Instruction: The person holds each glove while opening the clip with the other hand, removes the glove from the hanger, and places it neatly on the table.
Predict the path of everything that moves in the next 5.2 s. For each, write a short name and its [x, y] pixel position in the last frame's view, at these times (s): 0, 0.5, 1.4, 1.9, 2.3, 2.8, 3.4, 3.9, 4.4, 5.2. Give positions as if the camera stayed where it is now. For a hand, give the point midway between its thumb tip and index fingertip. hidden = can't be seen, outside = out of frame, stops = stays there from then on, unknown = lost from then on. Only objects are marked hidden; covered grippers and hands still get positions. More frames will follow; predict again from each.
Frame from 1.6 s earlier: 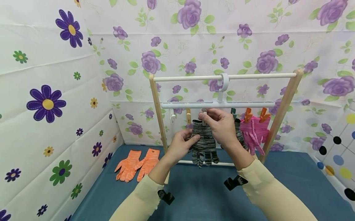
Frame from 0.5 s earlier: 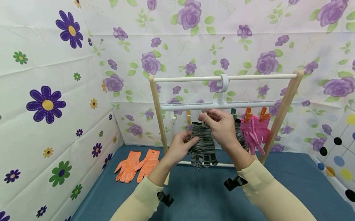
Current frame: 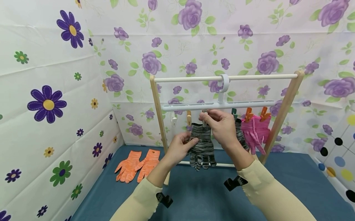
grey striped knit glove: [202, 145] [199, 148] [194, 153] [190, 156] [185, 160] [174, 163] [164, 164] [153, 168] [142, 173] [125, 190]
left hand: [195, 140] [190, 144] [187, 147] [184, 148] [178, 152] [165, 156] [155, 159] [147, 160] [133, 168] [117, 182]

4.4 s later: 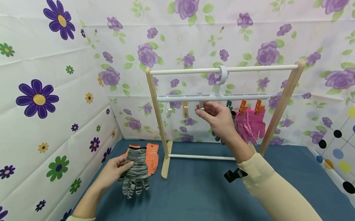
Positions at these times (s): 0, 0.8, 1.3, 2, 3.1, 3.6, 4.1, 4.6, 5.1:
grey striped knit glove: [136, 171] [119, 188] [115, 195] stops
left hand: [131, 163] [114, 177] [113, 181] [110, 185] [113, 177] [125, 164] [142, 153] [166, 146] [190, 137]
right hand: [195, 108] [196, 108] [198, 111] [205, 116] [223, 124] [230, 127] [235, 126] [237, 125] [237, 121]

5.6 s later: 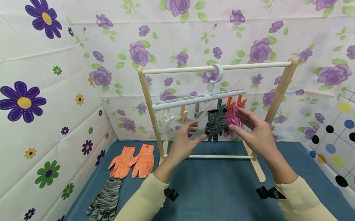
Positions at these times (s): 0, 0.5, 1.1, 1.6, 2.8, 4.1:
grey striped knit glove: [216, 124] [216, 124] [217, 129] [219, 140] [222, 148] [228, 143]
pale blue clip hanger: [208, 97] [208, 97] [208, 97] [208, 97] [207, 100] [216, 99]
left hand: [200, 127] [210, 121] [212, 128] [210, 135] [215, 139] [219, 133]
right hand: [230, 117] [227, 114] [226, 114] [222, 113] [217, 108] [225, 107]

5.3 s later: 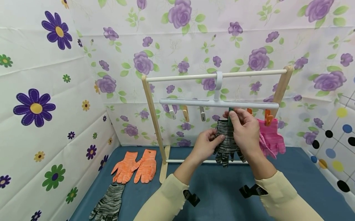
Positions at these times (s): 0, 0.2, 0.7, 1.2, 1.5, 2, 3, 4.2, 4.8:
grey striped knit glove: [226, 142] [226, 143] [226, 142] [226, 143] [224, 144] [220, 145] [212, 148] [197, 152] [185, 156]
left hand: [220, 134] [220, 134] [220, 134] [219, 137] [218, 138] [213, 141] [204, 144] [187, 148] [175, 153]

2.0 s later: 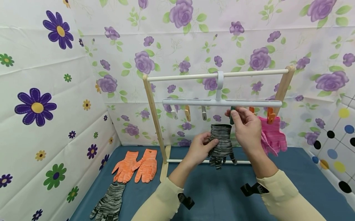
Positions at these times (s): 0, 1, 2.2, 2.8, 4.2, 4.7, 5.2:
grey striped knit glove: [221, 145] [213, 148] [198, 151] [187, 156] [162, 166] [154, 175] [147, 186]
left hand: [214, 141] [205, 144] [188, 147] [176, 153] [155, 162] [145, 168] [140, 178]
right hand: [228, 109] [227, 109] [227, 111] [228, 112] [227, 122] [227, 127] [225, 132]

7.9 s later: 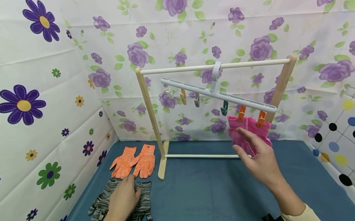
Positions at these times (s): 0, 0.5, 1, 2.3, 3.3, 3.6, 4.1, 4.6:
pink knit glove: [238, 132] [238, 132] [238, 132] [238, 132] [244, 144] [243, 147] [241, 151] [240, 153]
left hand: [139, 184] [156, 168] [173, 157] [218, 129] [235, 134] [235, 135] [235, 137] [234, 139]
right hand: [232, 137] [237, 136] [241, 134] [248, 129] [245, 126] [243, 124] [240, 120] [237, 115]

